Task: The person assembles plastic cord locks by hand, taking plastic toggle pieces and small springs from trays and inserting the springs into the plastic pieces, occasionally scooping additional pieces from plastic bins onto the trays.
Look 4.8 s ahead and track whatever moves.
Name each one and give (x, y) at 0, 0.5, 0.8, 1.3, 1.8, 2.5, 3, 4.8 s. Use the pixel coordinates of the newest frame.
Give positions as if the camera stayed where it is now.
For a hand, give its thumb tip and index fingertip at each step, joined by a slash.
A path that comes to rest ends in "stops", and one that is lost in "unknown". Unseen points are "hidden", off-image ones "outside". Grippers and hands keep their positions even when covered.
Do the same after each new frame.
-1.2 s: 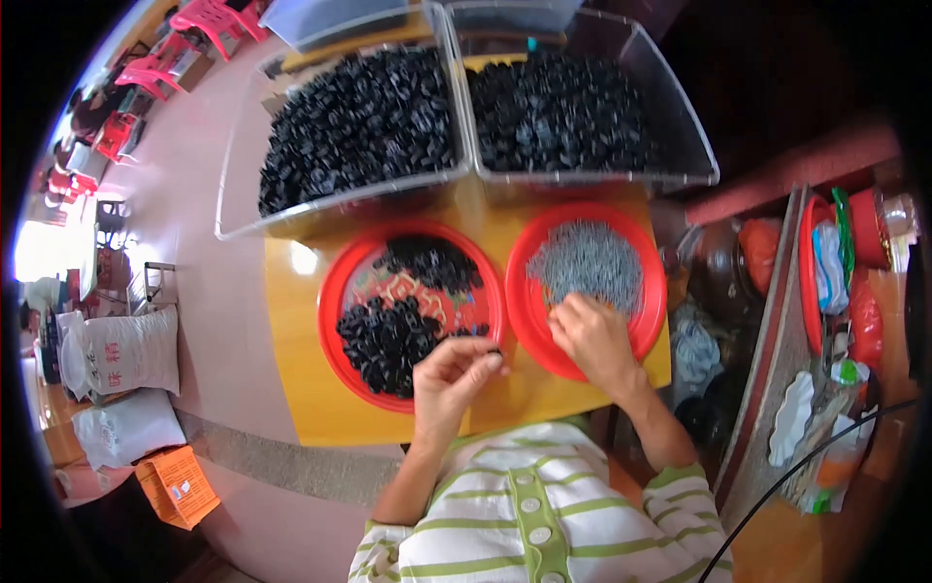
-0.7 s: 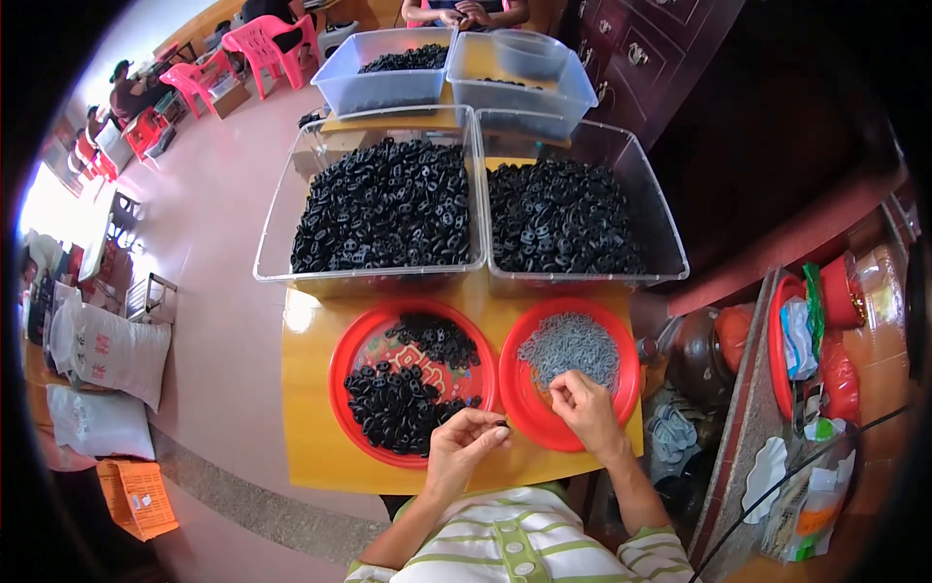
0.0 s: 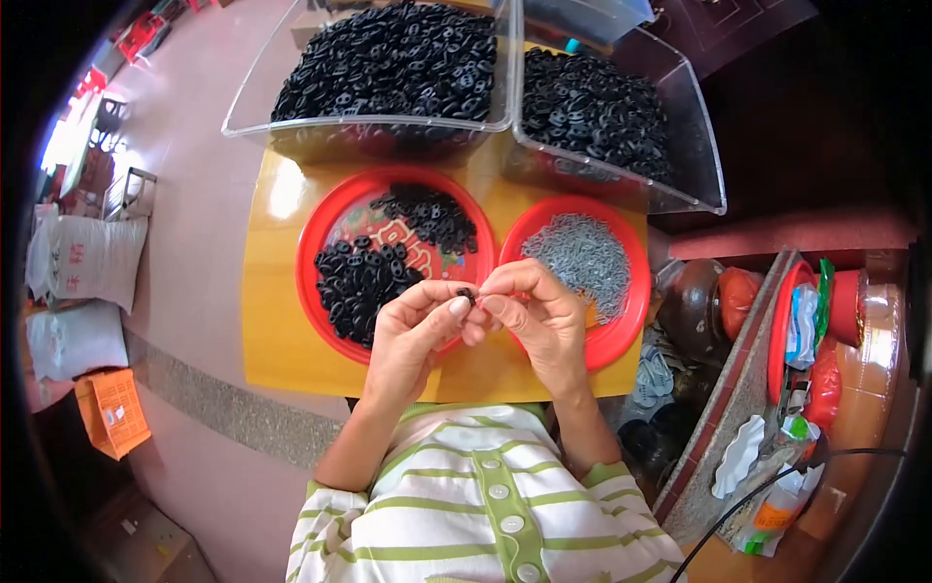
small black plastic toggle insert: (466, 294) (461, 303) (459, 300) (467, 301) (456, 298) (423, 327) (423, 322) (416, 301)
small metal spring: (478, 296) (469, 301) (469, 298) hidden hidden (433, 326) (434, 320) (428, 300)
black oval cord lock shell: hidden hidden hidden hidden hidden hidden (396, 266) (446, 294)
left hand: (457, 304)/(470, 292) (450, 309)/(466, 300) (453, 309)/(465, 295) (462, 309)/(469, 291) (451, 308)/(456, 288) (418, 336)/(424, 319) (420, 331)/(426, 317) (407, 308)/(417, 294)
right hand: (495, 307)/(489, 298) (486, 303)/(482, 296) (481, 304)/(482, 294) (478, 301)/(480, 297) (471, 300)/(477, 293) (394, 260)/(397, 243) (403, 270)/(405, 258) (460, 300)/(451, 281)

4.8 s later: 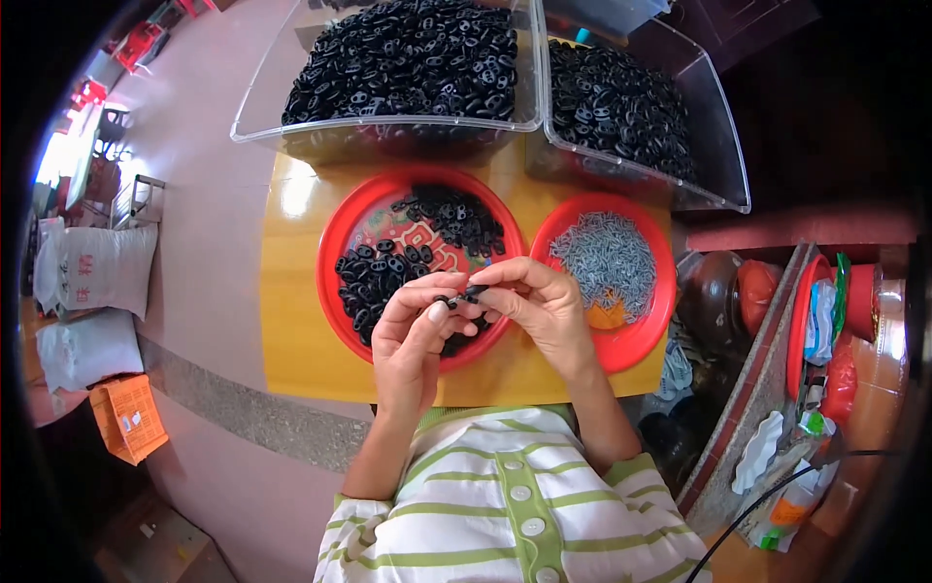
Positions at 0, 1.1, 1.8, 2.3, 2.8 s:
small black plastic toggle insert: (444, 300) (460, 302) (458, 296) (468, 296) hidden
black oval cord lock shell: (475, 291) (492, 268) (474, 291) (476, 292) (466, 291)
left hand: (435, 307)/(445, 293) (457, 307)/(463, 294) (456, 302)/(459, 293) (465, 306)/(470, 294) (445, 296)/(457, 291)
right hand: (490, 297)/(481, 278) (500, 281)/(491, 255) (488, 294)/(475, 273) (487, 300)/(476, 277) (475, 314)/(482, 271)

